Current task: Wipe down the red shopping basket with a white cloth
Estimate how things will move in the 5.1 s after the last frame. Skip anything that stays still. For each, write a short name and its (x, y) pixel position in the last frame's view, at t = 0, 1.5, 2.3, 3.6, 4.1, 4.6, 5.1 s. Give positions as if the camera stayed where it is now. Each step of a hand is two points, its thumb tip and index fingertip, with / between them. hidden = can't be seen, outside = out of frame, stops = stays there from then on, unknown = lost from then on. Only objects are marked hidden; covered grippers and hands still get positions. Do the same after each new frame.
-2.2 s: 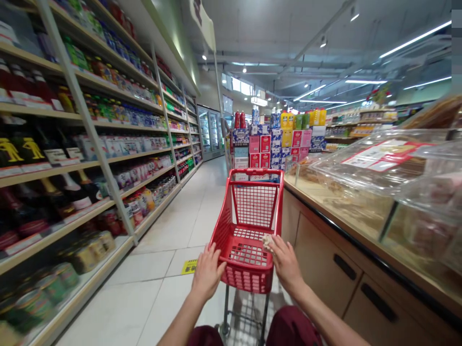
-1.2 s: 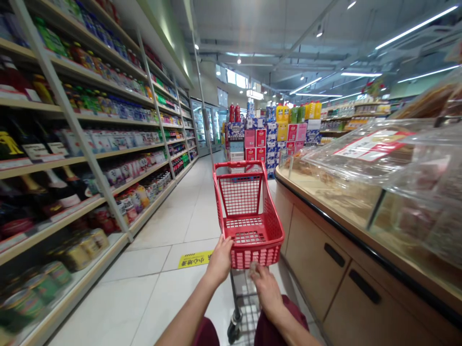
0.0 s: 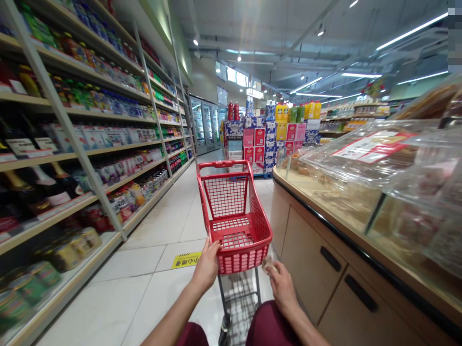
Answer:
small red shopping cart: (233, 223) (235, 223) (236, 225) (239, 222) (241, 222) stops
white cloth: (268, 264) (261, 238) (261, 236) (243, 239) (250, 240) (272, 238) (285, 230)
left hand: (211, 260)/(223, 248) (215, 262)/(226, 245) (219, 263)/(228, 246) (223, 267)/(233, 246) (223, 266)/(234, 246) (222, 260)/(234, 243) (248, 253)/(246, 248)
right hand: (273, 266)/(266, 260) (265, 248)/(257, 240) (261, 246)/(253, 237) (252, 250)/(243, 238) (258, 254)/(250, 240) (272, 253)/(264, 237) (289, 239)/(280, 229)

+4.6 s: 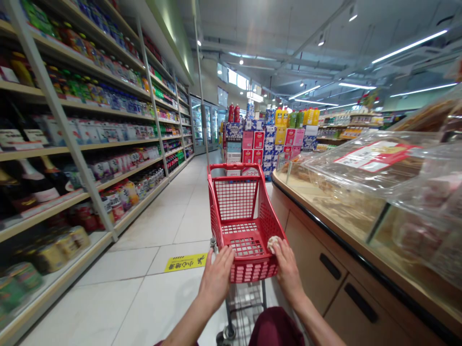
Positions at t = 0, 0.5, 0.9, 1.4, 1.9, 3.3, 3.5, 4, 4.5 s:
small red shopping cart: (242, 228) (244, 227) (240, 235) (232, 239) (227, 245) (232, 249) stops
white cloth: (274, 244) (285, 236) (296, 241) (286, 251) (274, 242) (219, 233) (191, 227) (189, 245) (220, 282)
left hand: (222, 266)/(234, 249) (249, 259)/(246, 254) (236, 244)/(234, 232) (228, 241)/(227, 235) (224, 243)/(225, 239) (175, 238)/(169, 222) (176, 238)/(175, 222) (159, 247)/(177, 224) (156, 250)/(173, 226)
right hand: (273, 260)/(266, 243) (290, 245)/(280, 235) (301, 256)/(290, 241) (293, 266)/(281, 245) (285, 262)/(276, 239) (228, 249)/(220, 229) (200, 247)/(192, 228) (187, 275)/(175, 265) (222, 284)/(209, 274)

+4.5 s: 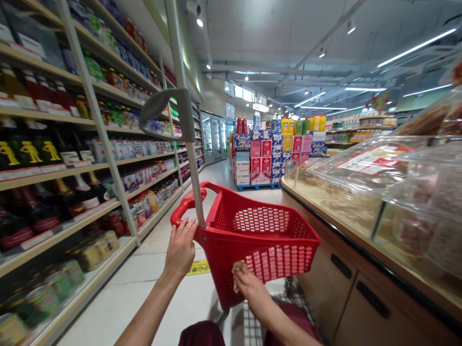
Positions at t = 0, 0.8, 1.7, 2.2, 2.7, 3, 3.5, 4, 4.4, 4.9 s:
small red shopping cart: (248, 242) (250, 237) (245, 237) (262, 235) (246, 240) (246, 248) (255, 251) (258, 253) (258, 248) (255, 249)
white cloth: (238, 270) (278, 261) (309, 235) (296, 233) (285, 239) (307, 238) (269, 232) (252, 238) (208, 210) (208, 222)
left hand: (187, 241)/(199, 222) (240, 247)/(245, 231) (240, 244)/(243, 230) unknown
right hand: (240, 272)/(229, 263) (282, 262)/(271, 252) (314, 257)/(308, 243) (304, 239)/(297, 230) (284, 238)/(276, 239) (297, 244)/(288, 235) (274, 242)/(263, 231) (258, 238)/(249, 224) (218, 231)/(196, 228) (219, 223)/(199, 217)

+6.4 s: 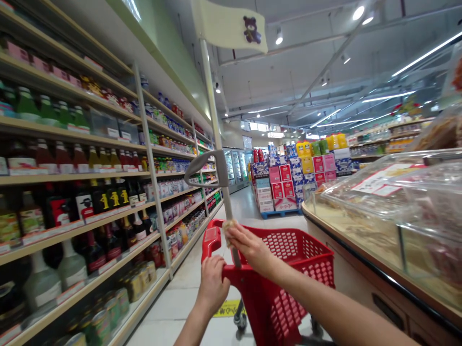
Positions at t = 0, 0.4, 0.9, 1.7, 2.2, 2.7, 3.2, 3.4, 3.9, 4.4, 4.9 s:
small red shopping cart: (271, 275) (270, 272) (271, 277) (269, 276) (268, 279) (267, 277) (267, 275) (267, 274) (268, 273) (262, 279) (260, 277)
white cloth: (230, 229) (249, 268) (231, 257) (232, 242) (225, 235) (224, 208) (223, 205) (228, 247) (245, 254) (252, 266) (257, 266)
left hand: (221, 279)/(228, 268) (222, 276)/(227, 267) (216, 262)/(212, 249) (218, 263)/(215, 248) (217, 264)/(214, 248) (217, 264)/(213, 248) (215, 264)/(212, 248) (215, 265)/(213, 250) (211, 262)/(211, 248) (205, 262)/(206, 248) (206, 261)/(207, 248)
right hand: (237, 248)/(226, 239) (254, 277)/(244, 266) (234, 265)/(223, 256) (236, 250)/(223, 242) (232, 249)/(219, 236) (228, 239)/(220, 222) (223, 240)/(215, 223) (230, 263)/(217, 247) (245, 262)/(236, 252) (259, 273)/(247, 261) (264, 270)/(254, 262)

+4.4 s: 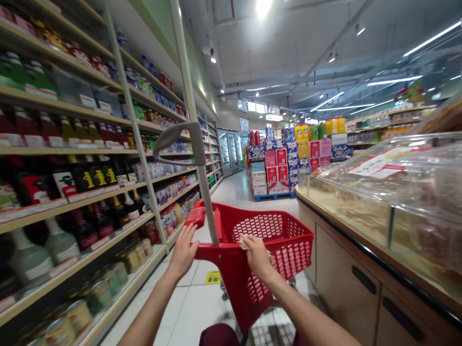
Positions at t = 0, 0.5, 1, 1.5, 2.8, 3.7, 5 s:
small red shopping cart: (253, 254) (251, 252) (255, 251) (263, 253) (243, 257) (244, 253) (241, 254)
white cloth: (244, 242) (248, 243) (252, 241) (230, 244) (235, 233) (251, 232) (230, 234)
left hand: (196, 240)/(197, 226) (197, 239)/(198, 226) (206, 240)/(206, 228) (224, 254)/(221, 231) (235, 234)/(238, 222) (244, 230)/(247, 221) (221, 234)/(226, 223)
right hand: (250, 249)/(239, 238) (256, 246)/(246, 239) (260, 243)/(251, 237) (232, 254)/(221, 245) (276, 235)/(271, 222) (278, 232)/(270, 222) (273, 236)/(269, 222)

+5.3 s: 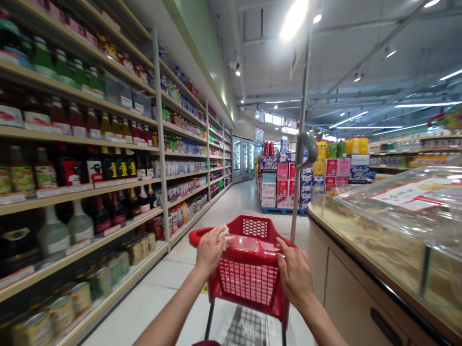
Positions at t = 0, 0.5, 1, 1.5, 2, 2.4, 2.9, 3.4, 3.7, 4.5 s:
white cloth: (224, 235) (252, 240) (274, 251) (265, 250) (240, 241) (244, 241) (244, 240) (233, 233) (265, 246) (260, 240)
left hand: (226, 236)/(230, 229) (256, 243)/(260, 234) (268, 253)/(274, 243) (258, 254)/(265, 244) (237, 247)/(243, 235) (237, 247)/(244, 237) (240, 246)/(246, 234) (245, 240)/(251, 229) (262, 250)/(268, 239) (258, 247)/(263, 236)
right hand: (282, 254)/(278, 239) (296, 252)/(292, 234) (293, 254)/(291, 235) (286, 259)/(283, 241) (290, 258)/(283, 247) (290, 257)/(283, 249) (289, 259)/(283, 249) (286, 258)/(280, 247) (287, 261)/(281, 247) (294, 258)/(294, 239)

